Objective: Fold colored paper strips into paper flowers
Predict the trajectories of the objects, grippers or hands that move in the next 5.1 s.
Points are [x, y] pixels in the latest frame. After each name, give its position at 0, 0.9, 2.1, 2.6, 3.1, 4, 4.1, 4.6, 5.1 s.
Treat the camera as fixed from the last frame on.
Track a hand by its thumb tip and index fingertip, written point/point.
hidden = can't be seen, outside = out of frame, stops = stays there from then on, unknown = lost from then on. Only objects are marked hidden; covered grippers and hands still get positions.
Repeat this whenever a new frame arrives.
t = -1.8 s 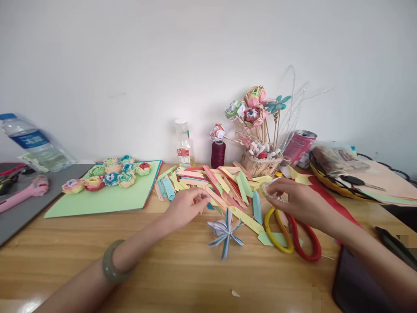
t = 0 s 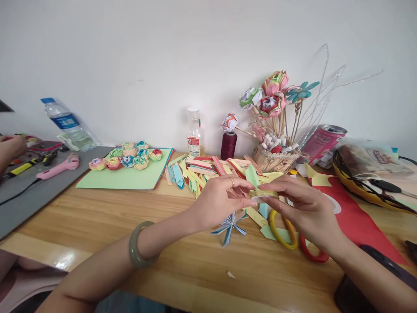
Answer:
blue and white paper flower: [230, 226] [230, 226] [231, 224] [234, 210] [234, 216] [234, 216] [234, 216] [237, 211] [236, 211]
small clear tape roll: [263, 196] [265, 207] [261, 219] [263, 228] [268, 231] [270, 225] [270, 226] [268, 216] [267, 215]
left hand: [257, 201]/[254, 189] [253, 206]/[245, 207] [233, 244]/[228, 211] [223, 213]/[237, 206] [229, 219]/[246, 212] [229, 223]/[245, 212] [229, 222]/[245, 213] [235, 217]/[248, 209] [231, 215]/[246, 213]
right hand: [262, 195]/[257, 190] [255, 209]/[246, 203] [246, 206]/[243, 212] [248, 214]/[246, 222] [248, 215]/[250, 226] [248, 218]/[255, 230] [248, 219]/[255, 230] [247, 214]/[254, 219] [254, 209]/[253, 213]

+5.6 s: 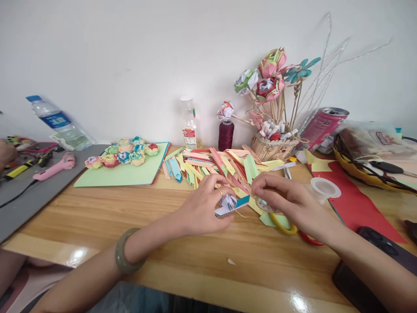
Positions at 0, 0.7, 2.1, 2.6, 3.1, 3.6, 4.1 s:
blue and white paper flower: [229, 203] [244, 237] stops
small clear tape roll: [265, 203] [255, 178] [233, 177] hidden hidden hidden hidden
red and yellow scissors: [293, 222] [293, 222] [334, 222] [324, 225] [312, 228] [304, 225] [308, 211]
left hand: [231, 214]/[237, 196] [259, 184]/[257, 171] [237, 186]/[236, 180] [239, 166]/[238, 169] [238, 165]/[233, 170] [246, 177]/[242, 180] [247, 175]/[245, 179]
right hand: [256, 186]/[254, 197] [269, 193]/[248, 170] [305, 210]/[315, 223] unknown

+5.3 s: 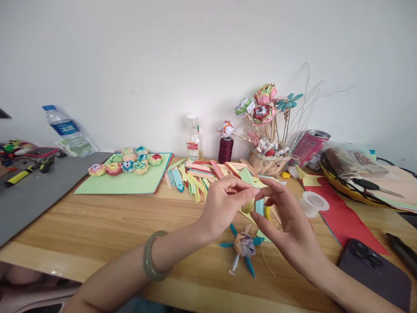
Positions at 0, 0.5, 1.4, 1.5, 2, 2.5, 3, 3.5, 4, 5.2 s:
blue and white paper flower: [244, 244] [244, 244] [250, 247] [248, 244] [235, 220] [236, 211] [236, 217] [224, 201] [224, 205] [227, 214]
small clear tape roll: [248, 204] [259, 202] [264, 205] [264, 205] [266, 206] [259, 209] [254, 207] [268, 202] [266, 198] [246, 210]
left hand: [258, 189]/[256, 193] [256, 188]/[256, 188] [263, 269]/[248, 224] [255, 260]/[247, 224] [224, 223]/[236, 208] [222, 214]/[227, 214] [231, 220]/[242, 215] [234, 212]/[228, 194] [234, 215]/[230, 199] [233, 223]/[233, 216]
right hand: [253, 210]/[257, 181] [260, 204]/[254, 183] [276, 178]/[272, 183] [276, 177]/[273, 183] [260, 192]/[253, 199] [249, 215]/[245, 200] [250, 210]/[244, 198] [266, 192]/[261, 191] [255, 201]/[257, 187] [239, 214]/[237, 196]

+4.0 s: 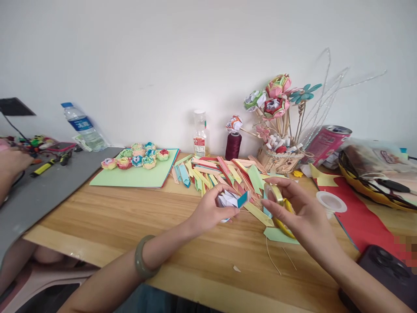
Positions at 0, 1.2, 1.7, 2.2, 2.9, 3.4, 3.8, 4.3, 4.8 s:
blue and white paper flower: [230, 201] [233, 210] [230, 206] [231, 208] [232, 211] [233, 212] [234, 212] [234, 211] [231, 218]
small clear tape roll: [275, 196] [253, 207] [257, 197] hidden hidden hidden hidden hidden hidden
left hand: [241, 212]/[236, 196] [239, 220]/[239, 213] [235, 214]/[238, 204] [233, 214]/[238, 204] [237, 218]/[242, 207] [238, 220]/[242, 209] [239, 222]/[244, 209] [238, 220]/[240, 208] [234, 228]/[239, 218]
right hand: [263, 198]/[266, 184] [245, 211]/[244, 193] [249, 201]/[249, 186] [245, 221]/[250, 234] [251, 220]/[258, 235] [251, 222]/[259, 234] [251, 222]/[256, 235] [245, 217]/[255, 223] [243, 227]/[246, 223]

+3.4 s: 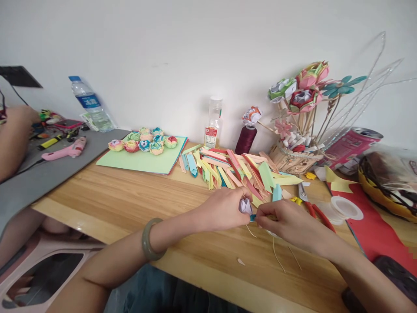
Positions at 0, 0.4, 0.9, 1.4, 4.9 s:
blue and white paper flower: [246, 207] [247, 208] [245, 206] [241, 213] [233, 231]
red and yellow scissors: [309, 209] [309, 209] [309, 209] [309, 209] [310, 256]
left hand: [248, 216]/[253, 205] [250, 218]/[254, 205] [247, 216]/[251, 204] [243, 223]/[248, 214] [230, 208]/[238, 201]
right hand: [261, 219]/[269, 232] [261, 219]/[265, 233] [254, 214]/[263, 220] [252, 223]/[254, 220] [308, 269]/[310, 248]

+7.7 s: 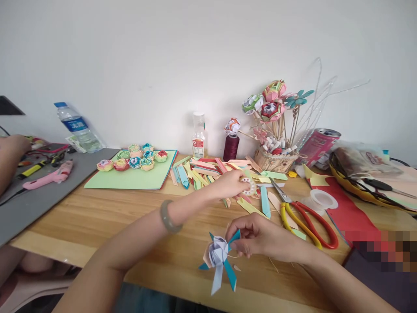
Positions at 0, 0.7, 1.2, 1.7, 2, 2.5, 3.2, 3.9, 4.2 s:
blue and white paper flower: [218, 253] [243, 214] [238, 210] [238, 206] [240, 205] [243, 205] [246, 208] [243, 212] [241, 212]
small clear tape roll: [248, 186] [285, 192] stops
left hand: [252, 185]/[251, 186] [248, 197]/[247, 197] [244, 200]/[234, 198] [242, 199]/[237, 194] [243, 202]/[240, 196] [237, 202]/[239, 201] [236, 208]/[248, 209] [240, 214]/[243, 217] [243, 213]/[240, 213]
right hand: [231, 248]/[226, 249] [246, 204]/[245, 203] [243, 197]/[236, 193] [242, 201]/[240, 195] [248, 206]/[245, 198] [253, 211]/[252, 210] [254, 212]/[254, 214] [247, 215]/[251, 218] [246, 214]/[250, 215]

